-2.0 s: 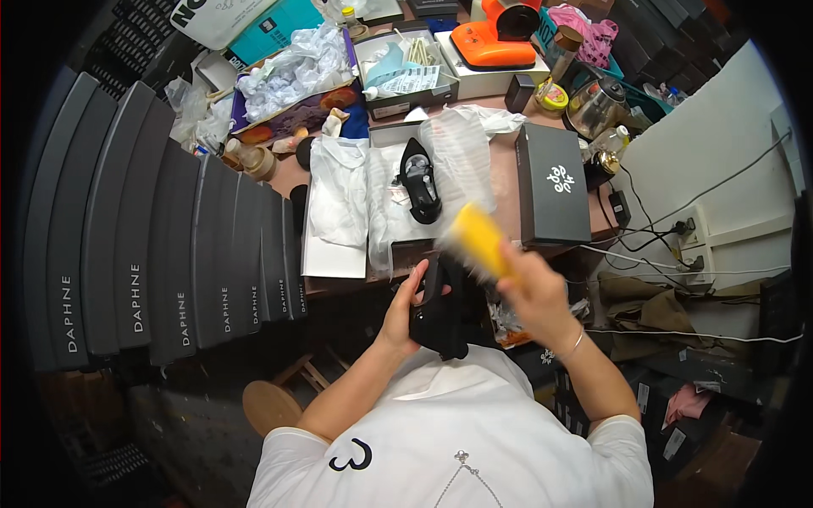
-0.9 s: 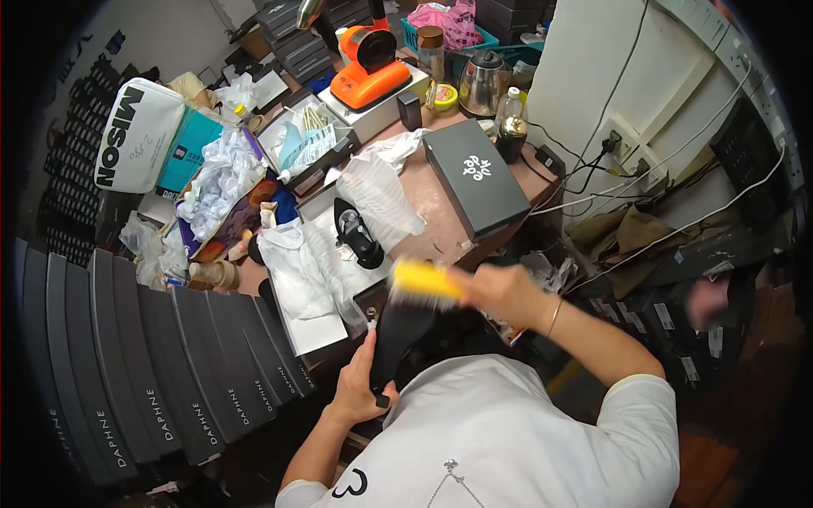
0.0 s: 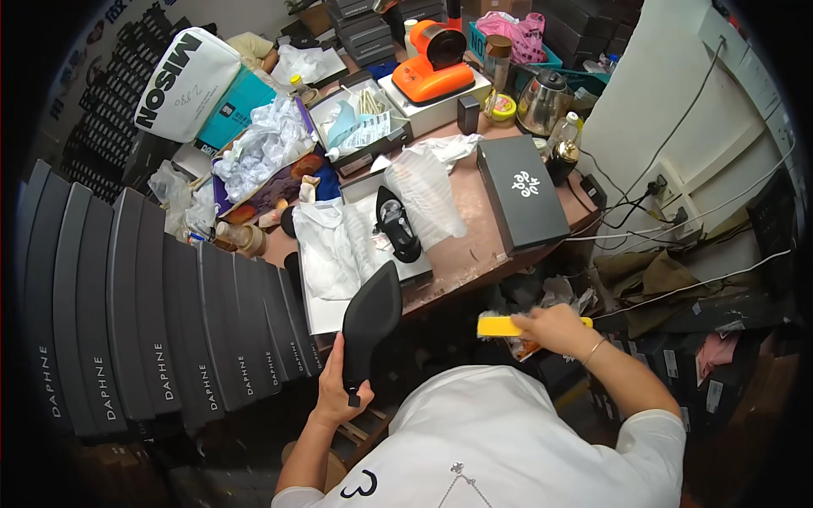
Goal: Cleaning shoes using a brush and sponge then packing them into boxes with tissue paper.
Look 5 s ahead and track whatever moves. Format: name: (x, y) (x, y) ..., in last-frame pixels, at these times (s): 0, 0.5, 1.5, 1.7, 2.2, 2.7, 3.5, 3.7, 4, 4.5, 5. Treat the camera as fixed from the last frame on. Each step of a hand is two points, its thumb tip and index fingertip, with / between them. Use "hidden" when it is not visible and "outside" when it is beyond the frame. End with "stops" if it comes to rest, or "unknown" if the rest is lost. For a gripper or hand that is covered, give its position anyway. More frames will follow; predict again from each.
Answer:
yellow shoe brush: (511, 326) (509, 296) (375, 319) (388, 265) (407, 262) (396, 216) (382, 199) (366, 229) (338, 239) (388, 308) (361, 240)
black pointed high-heel shoe: (368, 325) (362, 307) (324, 280) (292, 268) (286, 259) (342, 220) (301, 272) (295, 260) (297, 262) (265, 262) (300, 290)
left hand: (365, 379)/(346, 327) (384, 372)/(345, 330) (341, 276)/(364, 278) (313, 266)/(334, 266) (301, 264)/(324, 266) (323, 259)/(331, 242) (362, 294)/(376, 286) (360, 296)/(372, 289) (355, 293)/(362, 284) (319, 266)/(335, 256) (337, 265)/(360, 257)
right hand: (509, 331)/(500, 310) (526, 316)/(520, 288) (433, 311)/(410, 289) (429, 303)/(409, 273) (432, 291)/(426, 259) (387, 256)/(395, 251) (390, 236)/(390, 232) (385, 265)/(383, 258) (351, 278)/(351, 246) (423, 301)/(404, 297) (377, 271)/(371, 254)

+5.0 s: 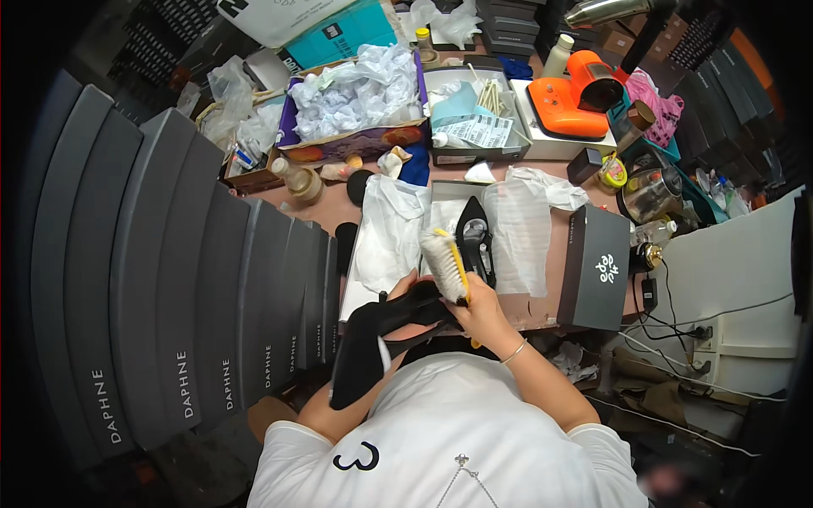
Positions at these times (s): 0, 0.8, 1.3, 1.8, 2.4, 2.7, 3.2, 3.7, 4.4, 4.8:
yellow shoe brush: (450, 273) (433, 313) (458, 267) (531, 315) (523, 282) (455, 317) (548, 272) (547, 237) stops
black pointed high-heel shoe: (381, 333) (368, 311) (391, 237) stops
black pointed high-heel shoe: (475, 241) (475, 241) (475, 241) (399, 288) (384, 311) (386, 317) (346, 267) (445, 265) (466, 278) (469, 280)
left hand: (400, 272)/(430, 275) (364, 281)/(393, 291) (366, 311)/(383, 309) (423, 293)/(432, 295) (414, 286)/(429, 286) (405, 285)/(416, 282) (381, 261)/(401, 265) (447, 310)/(461, 325) (458, 324)/(453, 316) (459, 326)/(455, 318)
right hand: (444, 302)/(446, 281) (465, 344)/(459, 312) (471, 296)/(476, 286) (501, 333)/(504, 307) (504, 311)/(527, 274) (489, 342)/(474, 315) (549, 307)/(551, 274) (489, 309)/(487, 299) (467, 313)/(468, 316) (468, 333)/(477, 308)

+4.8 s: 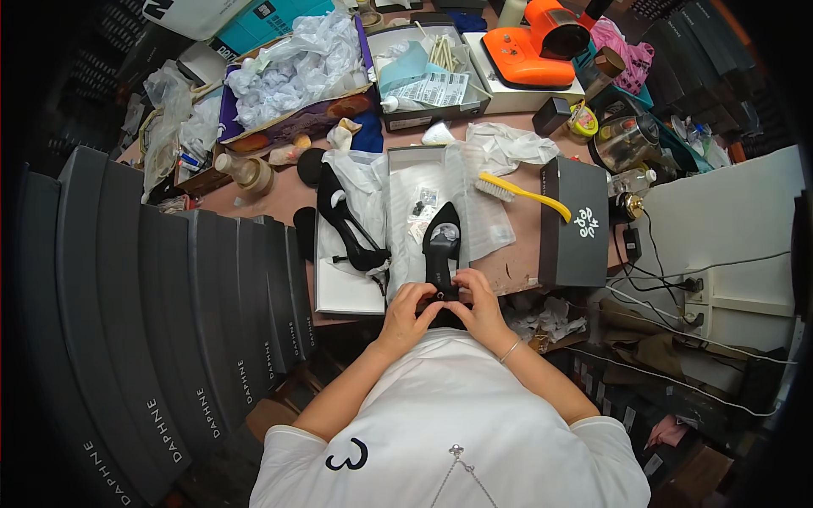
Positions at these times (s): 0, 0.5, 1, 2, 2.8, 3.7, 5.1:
yellow shoe brush: (521, 193) (521, 193) (521, 193) (521, 193) (521, 193) (521, 193) (450, 187)
black pointed high-heel shoe: (441, 249) (444, 248) (445, 249) (449, 251) (444, 247) (442, 241) (408, 282)
left hand: (436, 301)/(431, 293) (430, 299)/(430, 298) (426, 285)/(428, 287) (442, 307)/(441, 301) (429, 290)/(431, 285) (444, 262)/(447, 257) (394, 286)/(414, 280)
right hand: (446, 307)/(453, 279) (454, 305)/(460, 289) (460, 302)/(466, 293) (459, 311)/(465, 306) (454, 305)/(449, 274) (470, 323)/(457, 292) (492, 220)/(474, 201)

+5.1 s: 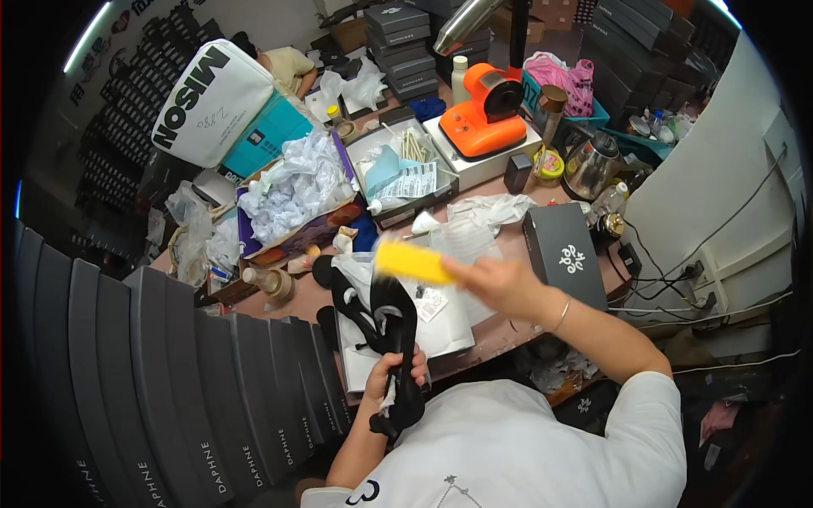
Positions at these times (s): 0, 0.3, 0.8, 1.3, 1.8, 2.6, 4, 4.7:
yellow shoe brush: (429, 267) (410, 372) (396, 374) (399, 348) (438, 277) (463, 344) (523, 262) (500, 288)
black pointed high-heel shoe: (399, 345) (403, 324) (392, 317) (416, 298) (421, 334) (447, 305) (408, 322) (437, 354)
left hand: (401, 354)/(419, 348) (401, 349)/(426, 340) (392, 330)/(407, 327) (391, 322)/(422, 317) (443, 368)/(442, 335) (417, 340)/(419, 319) (365, 281)/(373, 285) (375, 346)/(392, 324)
right hand: (472, 284)/(452, 273) (458, 326)/(437, 311) (454, 341)/(429, 326) (424, 359)/(420, 334) (440, 314)/(436, 305) (528, 314)/(516, 296) (526, 296)/(520, 273) (492, 291)/(482, 310)

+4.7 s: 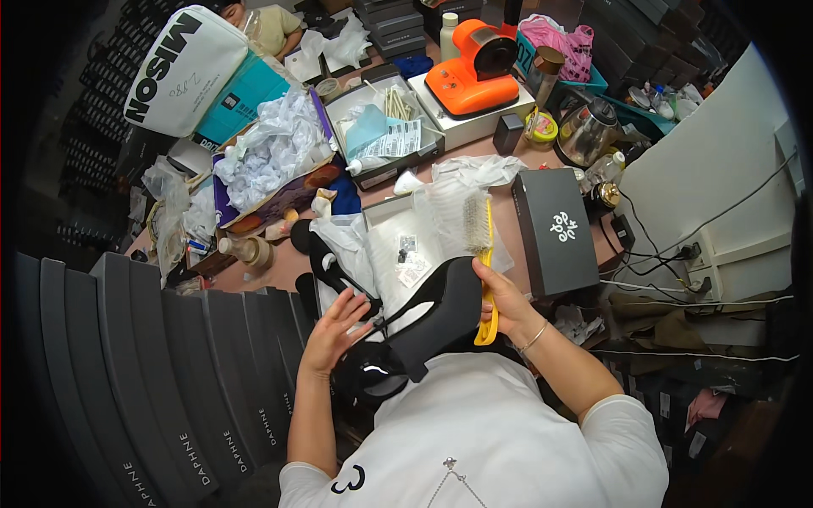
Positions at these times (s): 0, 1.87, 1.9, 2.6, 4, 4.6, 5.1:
yellow shoe brush: (484, 257) (499, 250) (498, 244) (452, 258) (465, 191) (420, 321) (483, 237)
black pointed high-heel shoe: (417, 328) (416, 350) (419, 351) (405, 342) (382, 305) (357, 296) (357, 294)
left hand: (350, 322)/(368, 296) (378, 339)/(442, 360) (377, 340)/(442, 361) (392, 358)/(433, 347) (350, 279)/(394, 281) (331, 280)/(361, 280) (333, 266)/(364, 267)
right hand: (475, 260)/(464, 280) (477, 380)/(448, 366) (477, 380)/(449, 363) (488, 273)/(474, 252) (486, 216)/(475, 198) (470, 331)/(445, 309) (494, 264)/(492, 230)

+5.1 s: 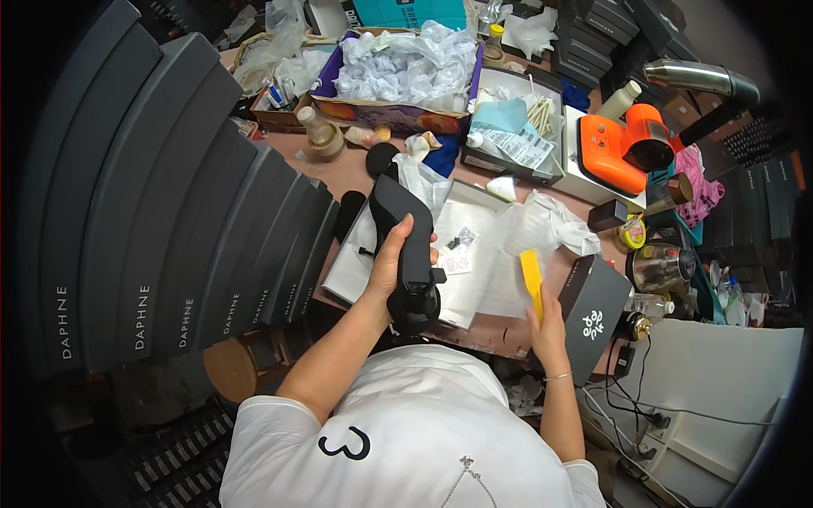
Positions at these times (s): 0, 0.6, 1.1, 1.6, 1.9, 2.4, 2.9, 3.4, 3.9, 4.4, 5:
yellow shoe brush: (532, 282) (518, 288) (518, 288) (518, 288) (518, 288) (518, 288) (517, 288) (469, 330) (537, 305) stops
black pointed high-heel shoe: (408, 254) (428, 240) (442, 244) (437, 293) (431, 279) (396, 304) (397, 308) (390, 284) (420, 275) (520, 308) (553, 293)
white tissue wrapper: (422, 183) (422, 183) (422, 183) (422, 183) (422, 183) (422, 183) (422, 183) (422, 183) (422, 183) (424, 193) (469, 156)
left hand: (408, 215)/(428, 234) (432, 229)/(452, 230) (455, 256)/(457, 247) (412, 269)/(442, 286) (414, 266)/(437, 276) (413, 304)/(445, 318) (413, 297)/(432, 302) (397, 262)/(416, 267) (443, 299)/(462, 307) (427, 220)/(428, 210) (430, 195)/(421, 202)
right hand: (526, 312)/(545, 283) (450, 323)/(475, 260) (473, 357)/(467, 346) (440, 356)/(427, 338) (435, 361)/(456, 301) (430, 367)/(433, 318) (512, 301)/(528, 279) (482, 367)/(481, 339) (456, 362)/(466, 298) (517, 370)/(518, 348) (587, 340)/(574, 321)

